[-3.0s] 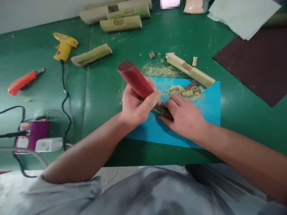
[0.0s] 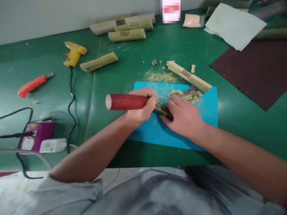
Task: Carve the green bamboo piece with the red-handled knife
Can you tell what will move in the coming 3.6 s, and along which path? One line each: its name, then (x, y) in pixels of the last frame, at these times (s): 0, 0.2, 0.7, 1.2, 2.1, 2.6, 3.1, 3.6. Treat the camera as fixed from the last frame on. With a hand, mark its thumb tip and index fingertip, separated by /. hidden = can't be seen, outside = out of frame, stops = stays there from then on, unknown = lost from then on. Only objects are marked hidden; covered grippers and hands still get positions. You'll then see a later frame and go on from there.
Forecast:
red-handled carving knife: (132, 102) (133, 103) (138, 97) (144, 102) (149, 81) (148, 78) (148, 85) (135, 80)
short green bamboo piece: (165, 111) (165, 111) (166, 110) (168, 113) (169, 98) (167, 97) (168, 100) (165, 97)
blue sheet: (170, 124) (170, 124) (170, 124) (170, 124) (170, 108) stops
pale notched bamboo piece: (189, 76) (189, 76) (189, 76) (189, 76) (189, 76) (190, 71) (190, 56) (189, 52)
left hand: (155, 97)/(154, 106) (156, 97)/(155, 106) (156, 97)/(155, 103) (160, 99)/(159, 104) (162, 82)/(160, 86) (161, 83)/(160, 86) (162, 86)/(160, 89) (153, 79)/(153, 87)
right hand: (163, 113)/(165, 111) (162, 113)/(166, 110) (164, 113)/(168, 109) (179, 132)/(194, 96) (183, 115)/(198, 85) (200, 81)/(204, 70) (195, 60)/(199, 56) (162, 99)/(167, 97)

